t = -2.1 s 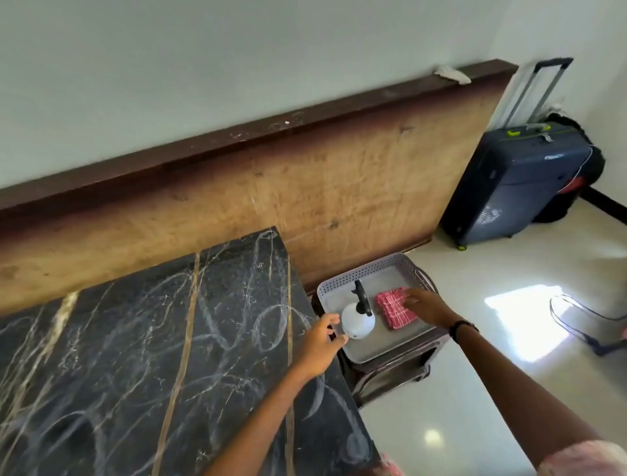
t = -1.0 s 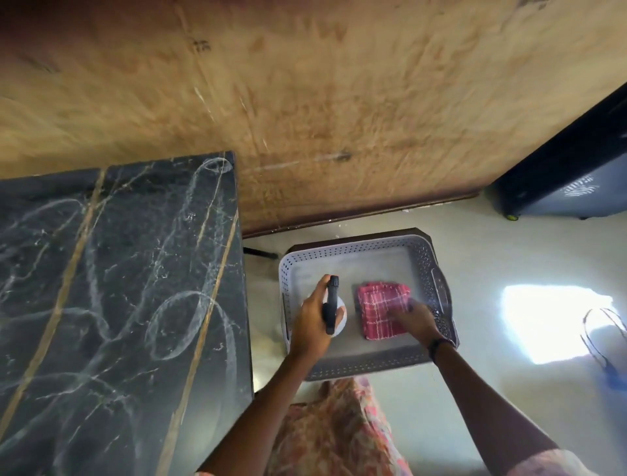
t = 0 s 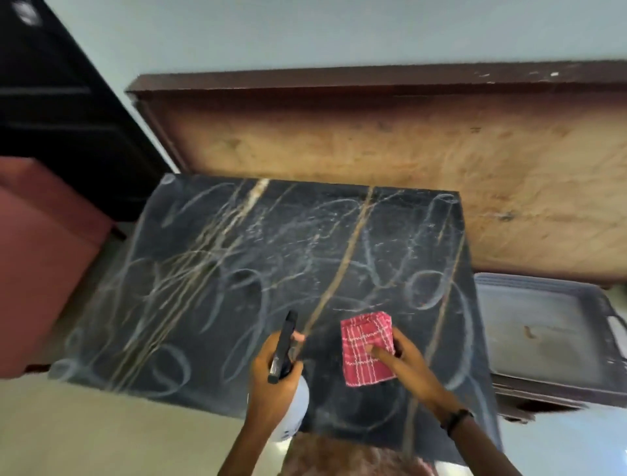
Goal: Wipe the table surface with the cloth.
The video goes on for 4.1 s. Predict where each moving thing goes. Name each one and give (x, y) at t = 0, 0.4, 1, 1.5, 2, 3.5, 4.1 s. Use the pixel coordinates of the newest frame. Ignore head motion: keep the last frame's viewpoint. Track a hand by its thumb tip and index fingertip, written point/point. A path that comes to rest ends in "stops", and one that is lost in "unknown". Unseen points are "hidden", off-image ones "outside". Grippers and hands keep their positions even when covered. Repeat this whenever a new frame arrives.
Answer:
white spray bottle with black nozzle: (290, 393) (209, 433) (225, 427) (215, 415) (219, 409) (214, 405) (181, 416)
red checked cloth: (367, 348) (275, 347) (276, 346) (276, 346) (276, 346) (278, 344) (263, 333)
left hand: (295, 362)/(304, 342) (234, 404)/(239, 387) (266, 401)/(269, 389) (256, 380)/(258, 371) (268, 384)/(268, 377) (267, 376)/(265, 376) (235, 377)/(236, 366)
right hand: (371, 350)/(370, 331) (288, 347)/(289, 339) (309, 351)/(311, 331) (309, 353)/(313, 332) (312, 354)/(312, 331) (299, 322)/(303, 321) (274, 321)/(267, 320)

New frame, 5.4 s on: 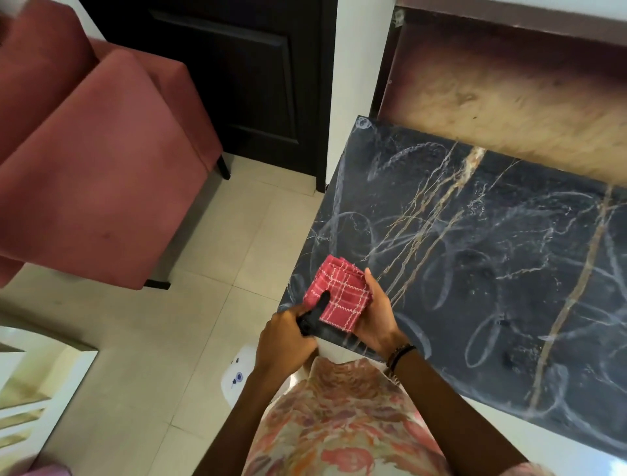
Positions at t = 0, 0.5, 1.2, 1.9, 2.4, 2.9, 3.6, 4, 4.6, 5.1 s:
white spray bottle with black nozzle: (263, 361) (255, 373) (244, 373) (251, 364) (266, 345) (272, 315) (277, 293) (290, 266) (306, 223) (312, 187)
red checked cloth: (339, 292) (330, 293) (295, 308) (333, 321) (320, 291) (338, 241) (332, 226) (376, 201) (379, 176) (399, 157)
left hand: (308, 331)/(310, 324) (267, 343)/(276, 327) (256, 340)/(264, 322) (265, 330)/(273, 313) (281, 311)/(290, 296) (286, 285)/(294, 267) (290, 265)/(297, 250) (304, 241)/(311, 228) (321, 195)/(327, 185) (329, 161)/(334, 154)
right hand: (366, 271)/(340, 274) (294, 319)/(312, 289) (292, 349)/(286, 319) (335, 361)/(322, 330) (316, 328)/(308, 302) (329, 273)/(326, 249) (326, 260)/(321, 236) (362, 230)/(362, 207) (364, 205)/(365, 185) (385, 187)/(388, 165)

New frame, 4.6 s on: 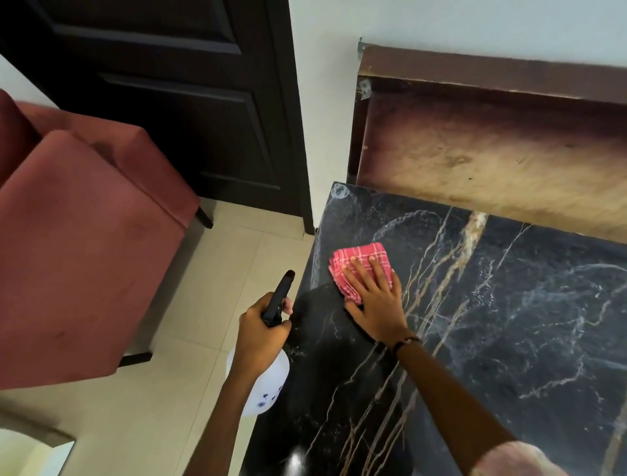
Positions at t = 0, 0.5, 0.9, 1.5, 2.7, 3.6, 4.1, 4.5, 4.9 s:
white spray bottle with black nozzle: (265, 368) (272, 311) (283, 286) (302, 270) (397, 296) (469, 328) (479, 379) (464, 412) (418, 423)
red checked cloth: (361, 271) (383, 249) (358, 256) (388, 239) (481, 258) (525, 242) (542, 287) (564, 341) (479, 353)
left hand: (285, 320)/(292, 308) (294, 269)/(299, 260) (303, 251)/(310, 240) (322, 238)/(333, 226) (412, 262)/(424, 251) (483, 290)/(499, 279) (492, 327)/(497, 315) (480, 361)/(486, 348) (435, 371)/(448, 358)
right hand: (346, 303)/(346, 273) (370, 277)/(371, 247) (353, 287)/(347, 258) (378, 266)/(379, 237) (468, 286)/(471, 256) (509, 262)/(507, 237) (523, 313)/(522, 283) (553, 376)/(548, 337) (477, 391)/(464, 353)

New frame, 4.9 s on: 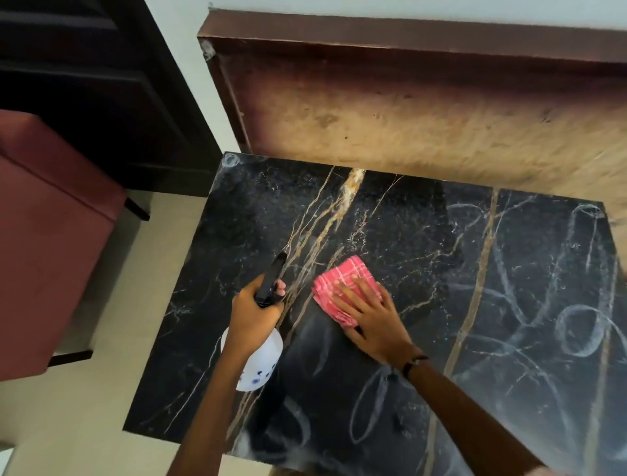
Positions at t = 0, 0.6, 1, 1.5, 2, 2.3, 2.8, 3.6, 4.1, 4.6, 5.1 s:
white spray bottle with black nozzle: (258, 345) (207, 357) (194, 373) (184, 407) (178, 467) outside outside outside outside outside (352, 437)
red checked cloth: (346, 290) (298, 280) (309, 253) (339, 297) (341, 361) (276, 404) (261, 413) (382, 469) (407, 473) (411, 411) (426, 345)
left hand: (280, 301)/(287, 288) (242, 315)/(247, 303) (227, 331)/(233, 318) (215, 362)/(222, 348) (219, 408)/(218, 392) (216, 434)/(218, 425) (216, 455)/(215, 451) outside outside (371, 453)/(389, 446) (379, 398)/(399, 388)
right hand: (343, 322)/(334, 292) (293, 313)/(287, 283) (288, 277)/(298, 249) (325, 327)/(328, 292) (336, 397)/(332, 358) (269, 453)/(262, 417) (251, 468)/(249, 427) outside/(367, 475) outside (401, 462)/(393, 422) (410, 382)/(408, 345)

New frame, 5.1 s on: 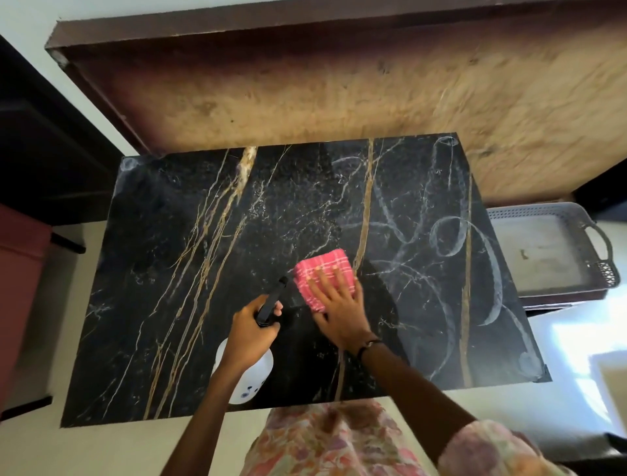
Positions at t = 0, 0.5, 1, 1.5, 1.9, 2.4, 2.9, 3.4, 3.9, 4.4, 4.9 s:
white spray bottle with black nozzle: (251, 358) (260, 331) (282, 305) (309, 262) (313, 235) (312, 206) (308, 204) (313, 201) (328, 198) (348, 197) (364, 204)
red checked cloth: (324, 279) (329, 254) (383, 247) (389, 231) (342, 191) (343, 151) (346, 139) (392, 148) (414, 148) (436, 165) (451, 187)
left hand: (275, 324)/(284, 309) (280, 301)/(289, 285) (301, 278)/(311, 262) (322, 232)/(329, 218) (323, 207)/(329, 195) (323, 180)/(329, 168) (318, 181)/(324, 167) (323, 179)/(329, 165) (338, 179)/(346, 163) (358, 178)/(366, 164) (373, 185)/(383, 171)
right hand: (315, 311)/(311, 283) (321, 287)/(318, 261) (381, 275)/(375, 247) (394, 258)/(381, 234) (341, 219)/(332, 199) (334, 170)/(330, 157) (328, 155)/(330, 133) (381, 160)/(392, 151) (396, 156)/(400, 142) (416, 180)/(417, 162) (431, 204)/(428, 181)

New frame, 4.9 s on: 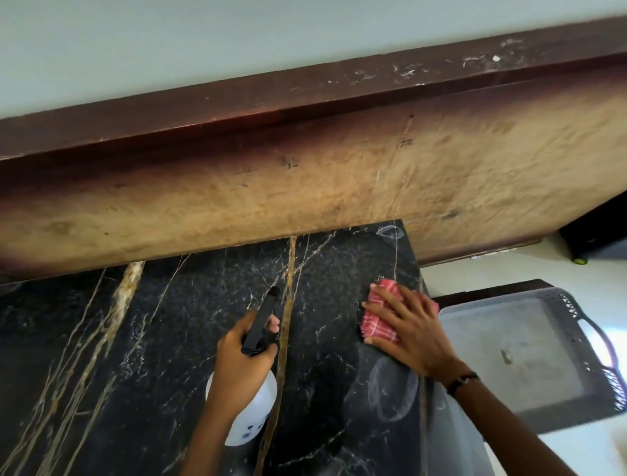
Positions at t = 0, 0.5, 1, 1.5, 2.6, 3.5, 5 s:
white spray bottle with black nozzle: (248, 391) (261, 418) (269, 467) outside outside outside outside
red checked cloth: (392, 311) (392, 320) (360, 335) (398, 345) outside outside outside
left hand: (270, 345)/(281, 327) (285, 365)/(296, 349) (292, 403)/(302, 387) (301, 452)/(314, 433) outside outside outside
right hand: (367, 339)/(364, 300) (367, 347)/(362, 309) (331, 361)/(328, 325) (362, 368)/(365, 333) outside/(436, 473) outside outside

